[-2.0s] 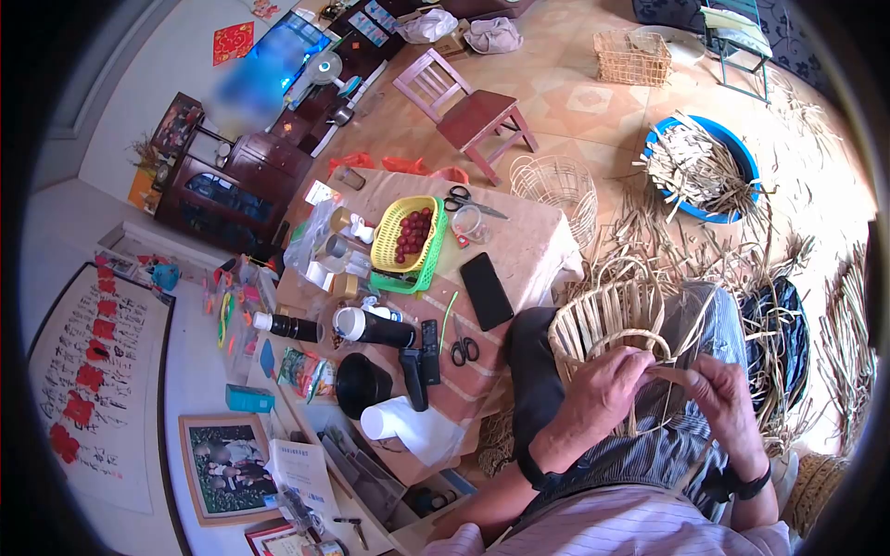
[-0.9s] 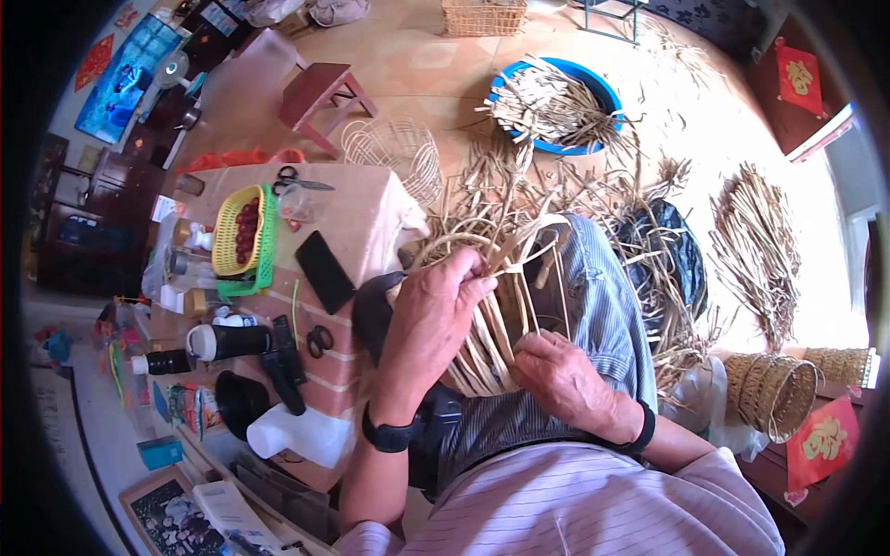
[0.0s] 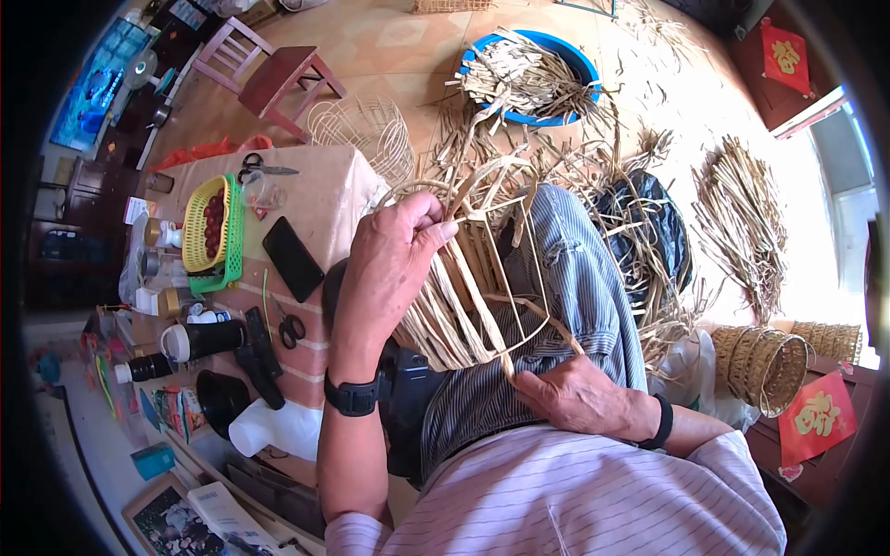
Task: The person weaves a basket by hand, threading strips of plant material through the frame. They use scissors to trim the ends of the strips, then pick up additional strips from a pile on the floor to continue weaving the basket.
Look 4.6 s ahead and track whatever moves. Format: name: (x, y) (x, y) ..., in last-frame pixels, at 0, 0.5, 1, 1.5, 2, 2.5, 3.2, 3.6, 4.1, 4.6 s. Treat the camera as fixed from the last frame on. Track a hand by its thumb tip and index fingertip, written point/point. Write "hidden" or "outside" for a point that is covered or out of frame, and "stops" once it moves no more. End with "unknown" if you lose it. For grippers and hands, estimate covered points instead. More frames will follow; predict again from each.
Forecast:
partly woven wire-frame basket: (473, 285) (475, 287) (461, 297) (465, 292) (439, 294) (429, 301) (421, 305) (420, 293) (424, 287) (450, 285)
dried plant strip: (503, 354) (498, 346) (485, 323) (439, 335) (430, 355) (409, 333) (393, 306) (427, 265) (495, 220) (506, 216)
left hand: (450, 227)/(433, 229) (456, 246)/(440, 248) (446, 281)/(452, 265) (453, 283)/(453, 277) (457, 295)/(444, 280) (463, 286)/(446, 281) (462, 298)/(452, 291) (471, 298)/(457, 290) (471, 293)/(463, 279) (461, 295)/(453, 287)
right hand: (526, 399)/(523, 384) (513, 383)/(512, 398) (458, 234)/(447, 279) (440, 439)/(427, 404) (456, 303)/(442, 279) (418, 261)/(419, 236) (418, 279)/(407, 264) (438, 242)/(433, 255) (484, 188)/(488, 191) (542, 161)/(553, 152)

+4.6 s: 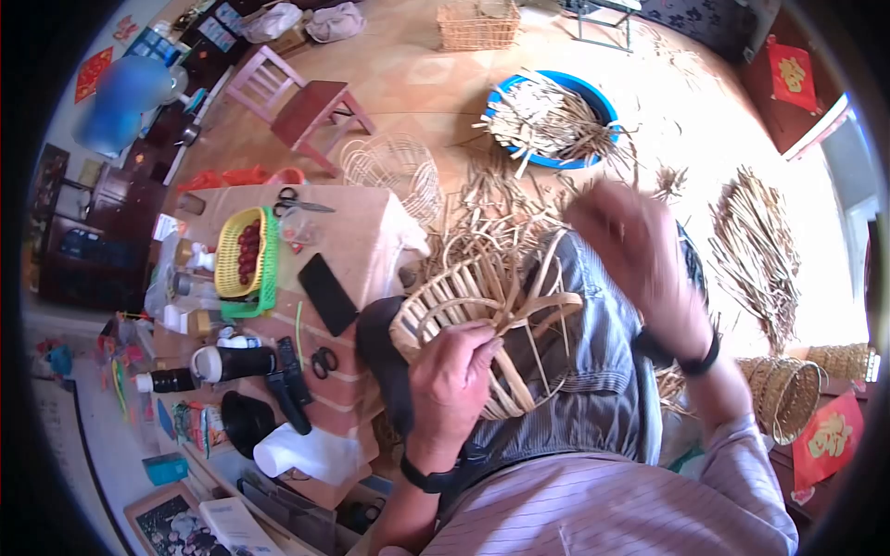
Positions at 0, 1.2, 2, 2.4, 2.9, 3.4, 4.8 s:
partly woven wire-frame basket: (484, 331) (490, 316) (496, 315) (502, 322) (501, 327) (479, 330) (499, 310)
small black-handled scissors: (323, 359) (323, 359) (323, 359) (323, 359) (323, 359) (323, 359) (487, 370)
left hand: (493, 340)/(487, 333) (503, 349)/(489, 338) (500, 340)/(481, 334) (506, 350)/(482, 343) (489, 301)/(480, 299) (407, 342)/(396, 340) (516, 414)/(530, 413)
right hand: (569, 225)/(579, 216) (524, 377)/(533, 370) (533, 391)/(542, 392) (616, 371)/(625, 377) (635, 320)/(639, 309) (619, 317)/(617, 303) (540, 428)/(510, 380)

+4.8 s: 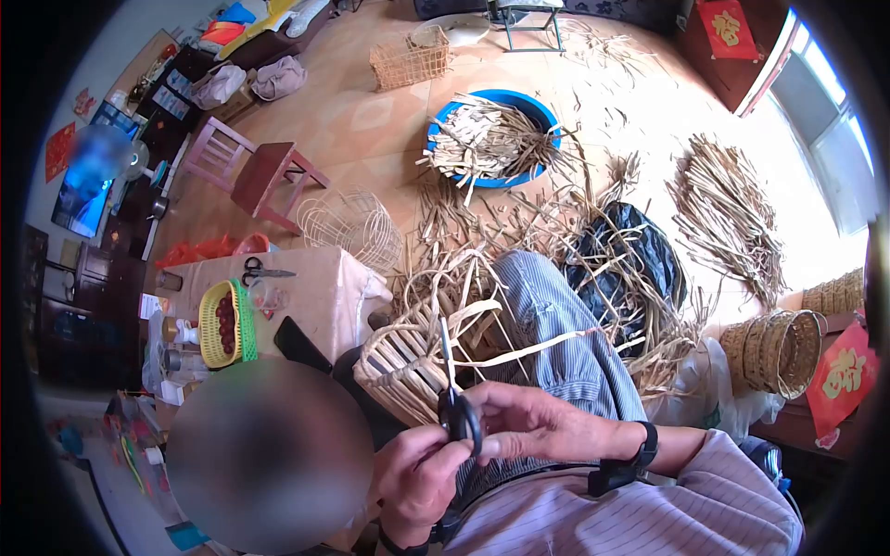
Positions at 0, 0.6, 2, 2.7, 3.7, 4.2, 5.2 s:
partly woven wire-frame basket: (424, 354) (424, 354) (443, 364) (443, 367) (450, 365) (442, 363) (442, 363)
small black-handled scissors: (455, 400) (511, 373) (467, 377) (471, 364) (492, 357) (517, 351) (314, 423)
dried plant strip: (438, 285) (438, 285) (449, 290) (443, 276) (485, 281) (398, 177) hidden
left hand: (462, 442)/(468, 441) (513, 420)/(509, 408) (444, 338)/(428, 297) (433, 320)/(418, 289) (482, 294)/(474, 291) (413, 216)/(403, 207) (319, 428)/(309, 414)
right hand: (481, 453)/(448, 412) (522, 418)/(487, 361) (477, 391)/(481, 353) (497, 389)/(488, 356) (505, 374)/(494, 342) (519, 378)/(516, 341) (492, 387)/(479, 371)

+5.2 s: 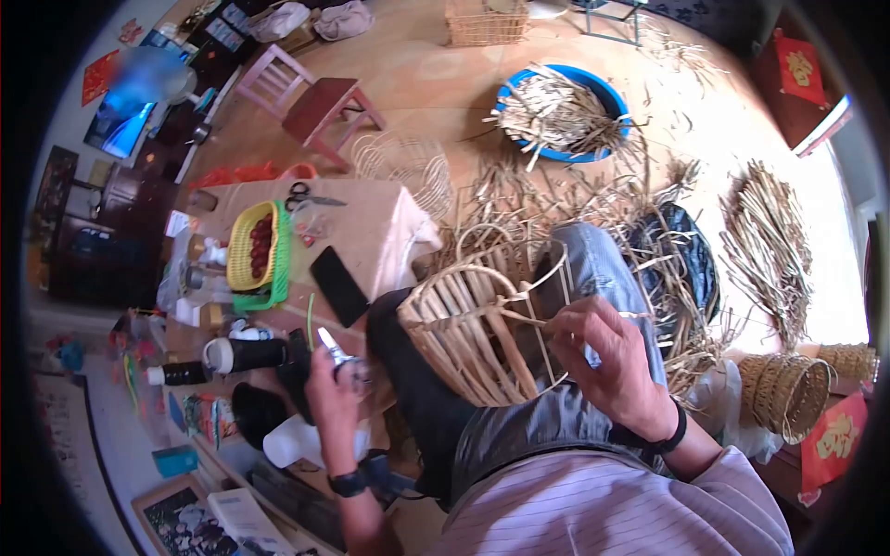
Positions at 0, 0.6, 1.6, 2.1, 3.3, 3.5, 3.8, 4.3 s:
dried plant strip: hidden hidden hidden hidden hidden hidden (657, 277) (501, 314)
left hand: (347, 367)/(338, 351) (322, 345)/(318, 335) (468, 314)/(452, 304) (478, 309)/(462, 304) (497, 313)/(492, 302) (494, 315)/(490, 303) (490, 318)/(487, 308) (511, 315)/(488, 314)
right hand: (559, 348)/(554, 328) (567, 334)/(577, 324) (646, 339)/(649, 339) (695, 312)/(704, 304) (711, 307)/(707, 311) (719, 278)/(713, 276) (648, 330)/(641, 313) (624, 397)/(597, 378)

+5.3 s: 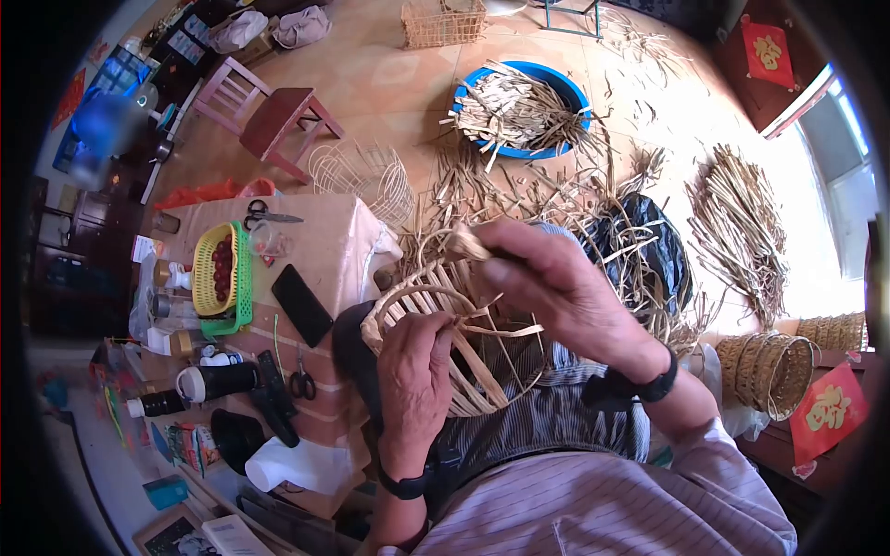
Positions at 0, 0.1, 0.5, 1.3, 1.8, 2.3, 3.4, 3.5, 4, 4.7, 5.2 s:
partly woven wire-frame basket: (452, 334) (448, 334) (489, 316) (482, 323) (496, 324) (483, 325) (503, 308) (504, 306) (498, 301) (507, 298) (495, 315)
dried plant strip: (470, 250) (500, 271) (605, 358) (609, 368) (753, 363) hidden hidden hidden hidden hidden hidden
long dried plant strip: hidden hidden hidden hidden hidden hidden hidden hidden (624, 259) (699, 246) (764, 240)
left hand: (449, 329)/(447, 318) (448, 329)/(447, 319) (446, 331)/(438, 320) (435, 335)/(430, 323) (430, 329)/(420, 323) (410, 324)/(403, 318) (442, 313)/(429, 310) (444, 311)/(429, 310) (438, 307)/(421, 310) (451, 307)/(439, 307) (436, 326)/(429, 320)
right hand: (482, 272)/(472, 263) (511, 291)/(497, 277) (501, 377)/(511, 368) (536, 421)/(532, 409) (715, 329)/(713, 336) (645, 367)/(645, 370) (654, 337)/(653, 339) (656, 341)/(654, 343) (621, 279)/(619, 276) (712, 265)/(707, 258) (790, 245)/(772, 231)

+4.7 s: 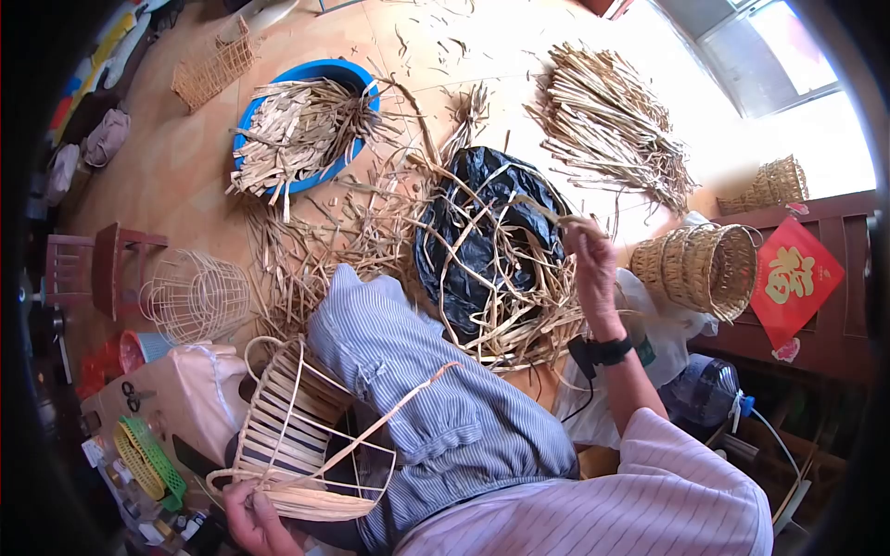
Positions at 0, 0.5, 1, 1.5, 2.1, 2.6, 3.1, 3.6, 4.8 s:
partly woven wire-frame basket: (309, 434) (308, 455) (314, 465) (309, 462) (308, 458) (281, 493) (271, 511) (272, 518) (275, 518)
long dried plant strip: (545, 211) (636, 241) (733, 269) (607, 231) (463, 282) (308, 498) (272, 504) (273, 496) (259, 512)
left hand: (256, 490)/(254, 482) (262, 499)/(259, 490) (264, 503)/(260, 492) (263, 502)/(259, 493) (264, 499)/(258, 491) (264, 509)/(257, 496) stops
right hand: (573, 229)/(564, 221) (697, 232)/(653, 216) unknown

